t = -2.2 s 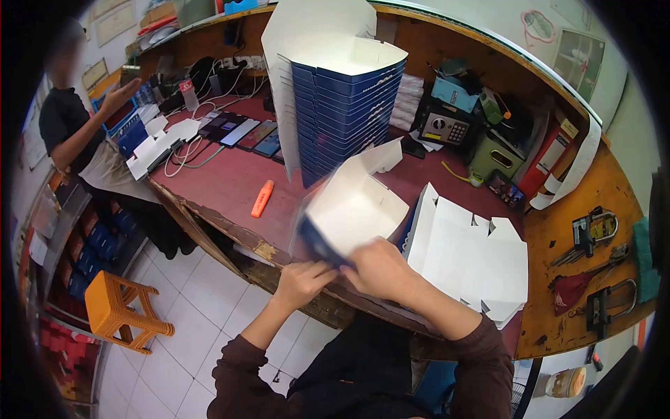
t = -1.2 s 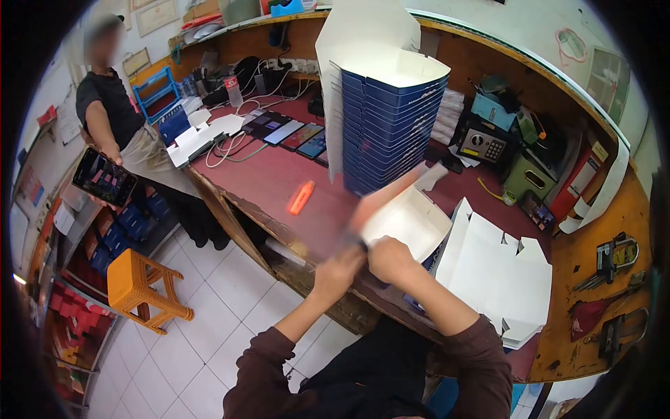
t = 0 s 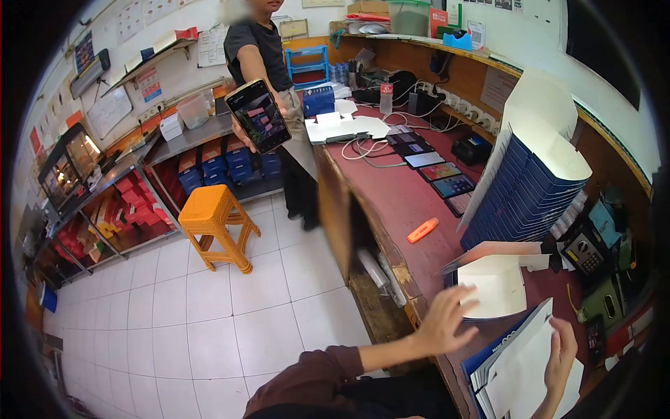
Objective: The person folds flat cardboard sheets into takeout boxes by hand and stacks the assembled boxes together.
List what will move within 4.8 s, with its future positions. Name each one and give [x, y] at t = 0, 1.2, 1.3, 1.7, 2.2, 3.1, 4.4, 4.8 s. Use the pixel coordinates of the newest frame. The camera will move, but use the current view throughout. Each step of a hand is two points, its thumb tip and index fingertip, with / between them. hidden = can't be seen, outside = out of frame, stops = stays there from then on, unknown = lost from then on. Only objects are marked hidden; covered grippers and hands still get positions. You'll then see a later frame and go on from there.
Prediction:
blue and white cardboard takeout box: [527, 372] [591, 353] [595, 321] [576, 347] [570, 366] outside [580, 368] [578, 362]
left hand: [477, 335]/[480, 310] [572, 352]/[570, 350] [575, 332]/[571, 334] [567, 377]/[571, 356] [551, 399]/[567, 373] [561, 390]/[564, 392] [554, 392]/[560, 383] [558, 395]/[562, 388]

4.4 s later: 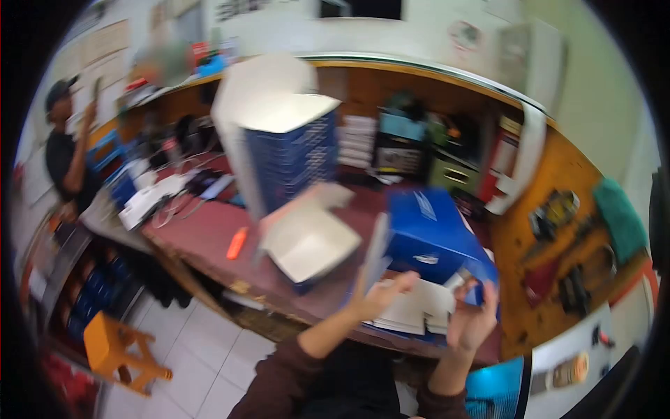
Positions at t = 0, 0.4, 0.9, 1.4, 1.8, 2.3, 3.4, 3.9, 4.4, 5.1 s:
blue and white cardboard takeout box: [431, 239] [430, 236] [415, 245] [414, 246] [438, 257] [396, 257] [305, 229] [316, 232] [309, 232] [310, 232]
blue and white cardboard takeout box: [419, 307] [419, 307] [419, 307] [419, 307] [419, 307] [419, 307] [419, 307] [419, 307] [419, 307] [433, 271]
left hand: [411, 275]/[413, 264] [421, 274]/[420, 266] [419, 273]/[417, 265] [413, 269]/[415, 256] [402, 273]/[400, 286] [361, 277]/[354, 257] [290, 284]/[293, 279] [283, 276]/[284, 263] [315, 281]/[291, 250] [359, 294]/[349, 265]
right hand: [491, 288]/[481, 274] [455, 277]/[461, 276] [445, 272]/[451, 258] [441, 265]/[441, 257] [434, 277]/[457, 261] [363, 290]/[369, 286] [301, 276]/[310, 273] [292, 264]/[297, 265] [331, 212]/[341, 211] [392, 218]/[385, 216]

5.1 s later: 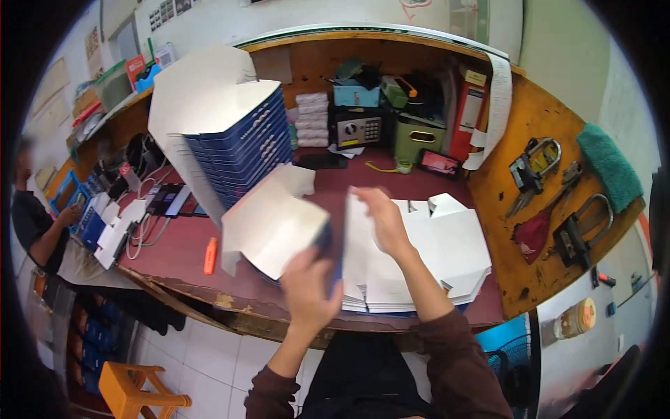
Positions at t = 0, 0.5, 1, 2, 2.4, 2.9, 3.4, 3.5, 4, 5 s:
blue and white cardboard takeout box: [419, 251] [421, 243] [453, 193] [457, 256] [486, 271] [423, 263] [433, 263] [429, 268] [401, 213] [427, 251]
left hand: [344, 287]/[326, 260] [398, 292]/[409, 274] [382, 231]/[389, 242] [395, 261]/[416, 240] [409, 274]/[426, 271] [375, 291]/[395, 285] [424, 321]/[420, 274] [432, 316]/[421, 271] [389, 275]/[387, 263] [404, 313]/[399, 321]
right hand: [362, 198]/[353, 198] [412, 304]/[399, 301] [390, 308]/[378, 304] [466, 311]/[485, 289] [411, 319]/[418, 310] [486, 289]/[476, 281] [440, 284]/[442, 264] [434, 280]/[438, 260] [474, 266]/[477, 257] [425, 261]/[433, 244]

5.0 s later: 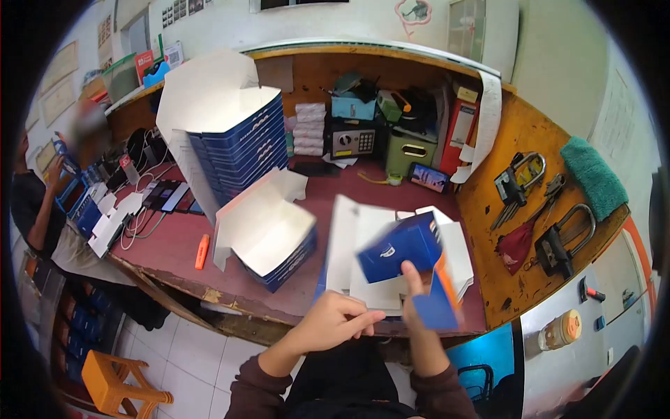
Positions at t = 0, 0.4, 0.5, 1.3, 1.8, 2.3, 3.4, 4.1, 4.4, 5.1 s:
blue and white cardboard takeout box: [406, 253] [409, 243] [408, 247] [276, 228] [267, 223] [269, 225] [270, 227] [262, 224] stops
blue and white cardboard takeout box: [361, 246] [361, 246] [361, 246] [361, 246] [361, 246] [361, 246] [361, 246] [361, 246] [374, 258] [360, 206]
left hand: [378, 307]/[375, 317] outside/[372, 396] [316, 361]/[350, 352] [250, 280]/[251, 275] [255, 279]/[257, 276] [258, 280]/[262, 276] [279, 274]/[256, 250] [297, 278]/[275, 258] [382, 312]/[384, 283] [376, 261]/[381, 249]
right hand: [404, 263]/[413, 248] [373, 284]/[386, 262] [380, 290]/[391, 266] [274, 287]/[285, 279] [260, 264]/[271, 259] [268, 268]/[272, 265] [288, 204]/[296, 203] [322, 188]/[317, 192] [405, 256]/[383, 261] [433, 293]/[422, 288]

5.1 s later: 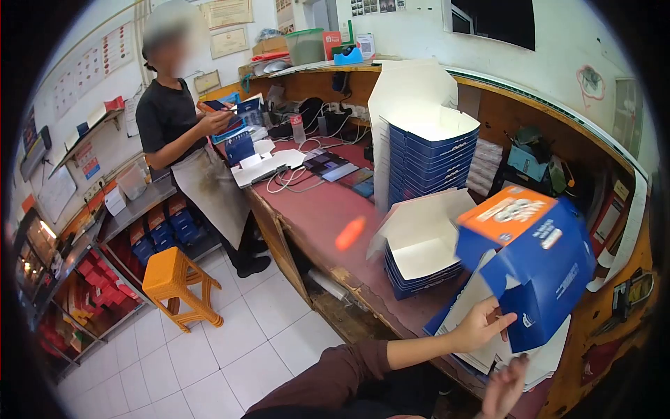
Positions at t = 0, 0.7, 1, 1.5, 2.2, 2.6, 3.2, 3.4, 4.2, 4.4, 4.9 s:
blue and white cardboard takeout box: [534, 262] [535, 303] [556, 324] [549, 327] [511, 348] [546, 343] [538, 299] [538, 309] [525, 312] [527, 308] [448, 227]
left hand: [510, 314]/[516, 307] [507, 293]/[529, 283] [518, 325]/[526, 313] [515, 335]/[517, 312] [470, 292]/[496, 299] [486, 317]/[514, 341] [501, 328]/[506, 311] [512, 342]/[517, 327] [492, 327]/[479, 342] [477, 325]/[475, 291] [402, 286]/[403, 269]
right hand: [527, 366]/[522, 357] [540, 364]/[556, 350] [515, 365]/[544, 352] [517, 370]/[536, 350] [550, 384]/[549, 367] [541, 374]/[552, 361] [549, 356]/[554, 354] [536, 347]/[543, 343] [512, 333]/[524, 321] [486, 317]/[503, 300] [417, 291]/[423, 277]

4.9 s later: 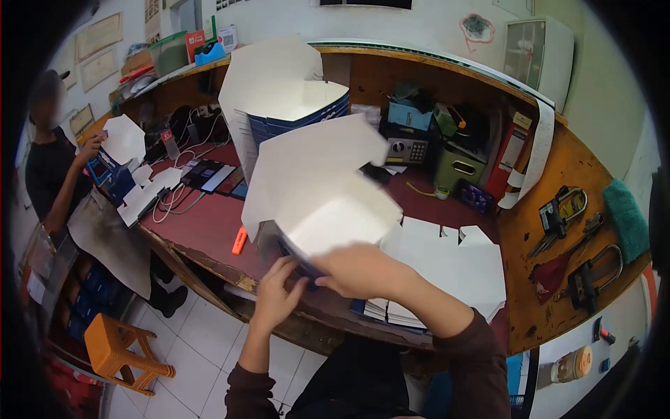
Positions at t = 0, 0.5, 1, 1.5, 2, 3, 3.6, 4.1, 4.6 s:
blue and white cardboard takeout box: [330, 209] [314, 205] [311, 207] [319, 209] [325, 215] [350, 215] stops
blue and white cardboard takeout box: [450, 267] [450, 267] [450, 267] [450, 267] [450, 267] [450, 267] [448, 270] [459, 262] [456, 234]
left hand: [307, 282]/[301, 263] [296, 271]/[302, 267] [300, 271]/[308, 263] [292, 257]/[293, 246] [333, 267]/[314, 251] [418, 318]/[430, 301] [424, 309]/[420, 309] [446, 272]/[435, 273] [441, 275]/[437, 258]
right hand: [322, 284]/[323, 267] [308, 263]/[316, 253] [302, 246]/[306, 244] [308, 248]/[318, 250] [347, 193]/[356, 196] [426, 322]/[417, 318] [418, 326]/[420, 316] [408, 335]/[418, 319] [500, 312]/[492, 304]

